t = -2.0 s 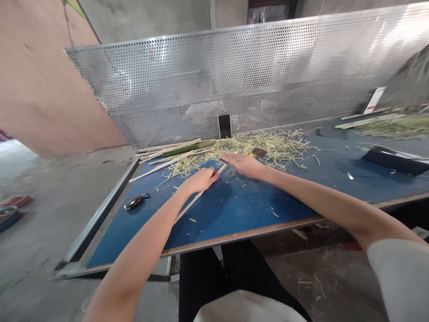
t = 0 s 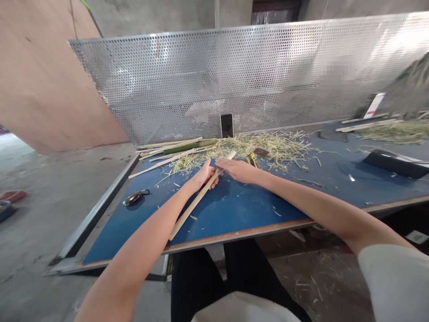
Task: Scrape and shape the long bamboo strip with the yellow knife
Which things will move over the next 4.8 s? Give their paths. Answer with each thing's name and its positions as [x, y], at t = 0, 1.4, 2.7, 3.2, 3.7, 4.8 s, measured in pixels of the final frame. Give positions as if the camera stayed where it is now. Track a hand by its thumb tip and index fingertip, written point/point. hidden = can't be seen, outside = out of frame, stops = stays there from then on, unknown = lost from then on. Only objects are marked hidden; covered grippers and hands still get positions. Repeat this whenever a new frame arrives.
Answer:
long bamboo strip: [200, 196] [200, 197] [195, 196] [193, 204] [191, 211] [187, 222]
yellow utility knife: [252, 160] [252, 160] [252, 166] [245, 159] [243, 142] [231, 160]
left hand: [210, 156]/[223, 175] [212, 158]/[224, 177] [220, 166]/[216, 168] [219, 169]/[214, 170] [220, 166]/[214, 170] [220, 165]/[214, 171]
right hand: [226, 171]/[213, 164] [229, 162]/[221, 157] [255, 164]/[245, 162] [249, 162]/[249, 158] [243, 146]/[245, 148] [226, 163]/[231, 164]

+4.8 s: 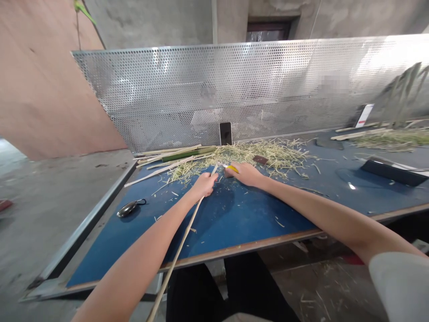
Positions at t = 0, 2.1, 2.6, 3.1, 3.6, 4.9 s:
long bamboo strip: [186, 234] [190, 229] [180, 232] [187, 225] [186, 227] [191, 224]
yellow utility knife: [231, 168] [235, 161] [231, 169] [242, 154] [233, 165] [248, 152]
left hand: [220, 173]/[214, 179] [221, 179]/[221, 170] [222, 167]/[222, 172] [227, 168]/[228, 166] [221, 169]/[215, 176] [231, 172]/[227, 176]
right hand: [226, 170]/[231, 172] [235, 158]/[238, 167] [233, 167]/[232, 166] [247, 150]/[249, 161] [238, 164]/[237, 164] [250, 149]/[250, 157]

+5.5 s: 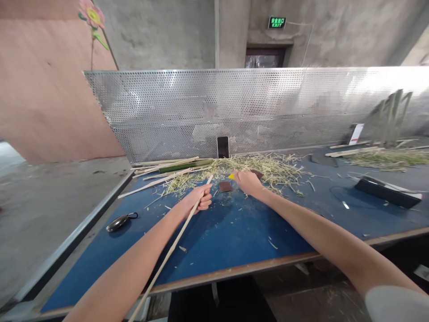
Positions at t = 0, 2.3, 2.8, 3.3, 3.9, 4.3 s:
long bamboo strip: [176, 243] [172, 256] [169, 255] [174, 257] [169, 261] [172, 256]
yellow utility knife: [232, 176] [228, 182] [237, 172] [226, 183] [227, 183] [241, 173]
left hand: [213, 183]/[206, 192] [214, 181]/[214, 193] [218, 184]/[216, 195] [218, 184]/[213, 191] [215, 183]/[214, 191] [224, 185]/[220, 193]
right hand: [235, 172]/[239, 181] [230, 179]/[232, 183] [241, 169]/[243, 177] [229, 181]/[231, 185] [230, 181]/[231, 181] [243, 167]/[246, 178]

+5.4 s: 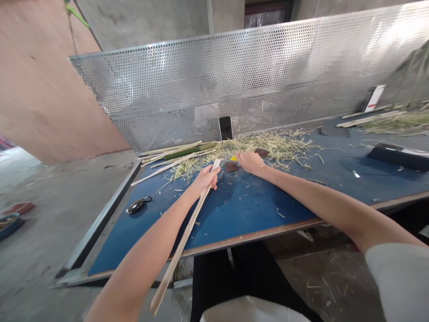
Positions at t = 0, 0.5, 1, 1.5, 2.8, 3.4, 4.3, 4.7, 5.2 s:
yellow utility knife: [234, 158] [232, 162] [234, 163] [234, 163] [231, 164] [232, 164] [245, 152] [239, 153] [235, 161]
left hand: [223, 167]/[218, 171] [224, 164]/[221, 172] [227, 167]/[220, 171] [228, 171]/[221, 172] [221, 170]/[217, 172] [224, 168]/[219, 171] [232, 170]/[226, 171] [228, 169]/[220, 173] [228, 166]/[220, 174]
right hand: [236, 154]/[241, 161] [235, 159]/[237, 162] [235, 157]/[238, 165] [235, 157]/[241, 165] [233, 160]/[235, 165] [234, 159]/[236, 162] [245, 147]/[249, 157] [241, 149]/[243, 157] [236, 157]/[237, 163]

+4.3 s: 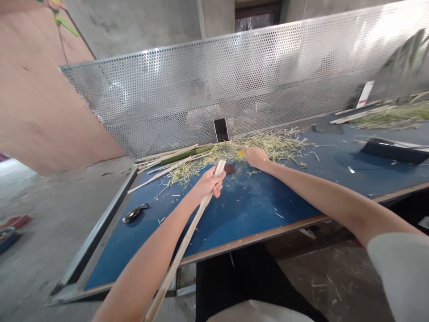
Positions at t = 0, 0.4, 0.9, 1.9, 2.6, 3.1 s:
yellow utility knife: [241, 154] [235, 155] [232, 163] [239, 153] [229, 165] [229, 166]
right hand: [242, 149]/[245, 158] [238, 151]/[240, 159] [232, 160]/[234, 165] [241, 147]/[245, 160] [230, 158]/[236, 168] [230, 158]/[238, 167]

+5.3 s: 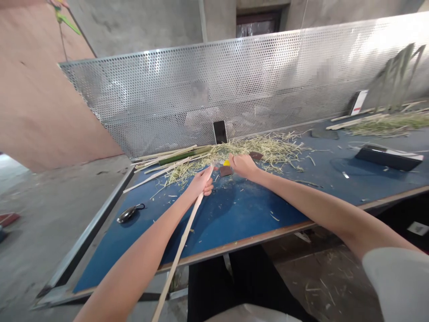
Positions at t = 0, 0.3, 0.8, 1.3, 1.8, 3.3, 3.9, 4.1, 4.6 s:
long bamboo strip: [184, 237] [189, 235] [182, 235] [180, 238] [180, 241] [186, 245] [182, 243] [178, 244] [185, 234]
yellow utility knife: hidden [241, 150] [230, 163] [227, 167] [225, 168] [223, 172] [224, 168] [222, 168] [233, 156]
left hand: [215, 163]/[219, 169] [232, 176]/[236, 178] [216, 164]/[219, 168] [213, 168]/[217, 172] [213, 168]/[215, 172] [218, 175]/[210, 175] [220, 173]/[214, 174] stops

